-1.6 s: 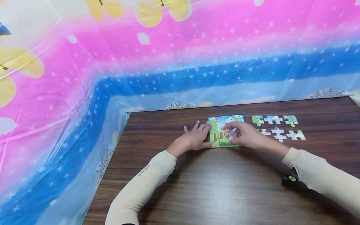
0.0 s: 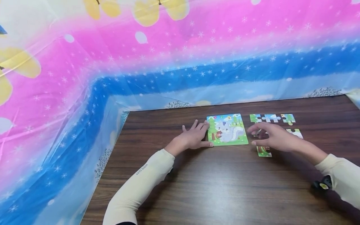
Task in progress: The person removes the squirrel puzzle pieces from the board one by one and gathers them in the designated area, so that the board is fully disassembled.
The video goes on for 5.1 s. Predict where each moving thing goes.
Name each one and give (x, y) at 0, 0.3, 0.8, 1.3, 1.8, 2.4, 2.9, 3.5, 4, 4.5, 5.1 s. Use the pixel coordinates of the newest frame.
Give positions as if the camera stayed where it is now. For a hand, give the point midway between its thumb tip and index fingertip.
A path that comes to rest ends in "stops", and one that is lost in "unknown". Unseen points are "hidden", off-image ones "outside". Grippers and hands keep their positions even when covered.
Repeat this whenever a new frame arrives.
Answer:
mostly white puzzle piece: (227, 136) (227, 136) (227, 136) (227, 136) (227, 136) (227, 136) (227, 136) (227, 136) (226, 136) (226, 136) (268, 139)
right hand: (242, 137) (230, 134) (223, 135) (223, 135) (223, 136) (223, 136) (223, 136) (223, 136) (223, 136) (224, 134) (263, 136)

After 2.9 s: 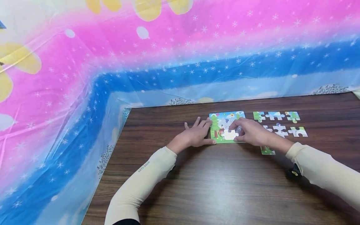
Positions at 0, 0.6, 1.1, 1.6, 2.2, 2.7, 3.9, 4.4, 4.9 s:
mostly white puzzle piece: (229, 134) (229, 134) (229, 134) (229, 133) (271, 137) (287, 148) hidden hidden (285, 151)
right hand: (226, 134) (226, 134) (225, 134) (226, 132) (267, 134) (282, 143) (240, 133) (235, 132) (234, 132)

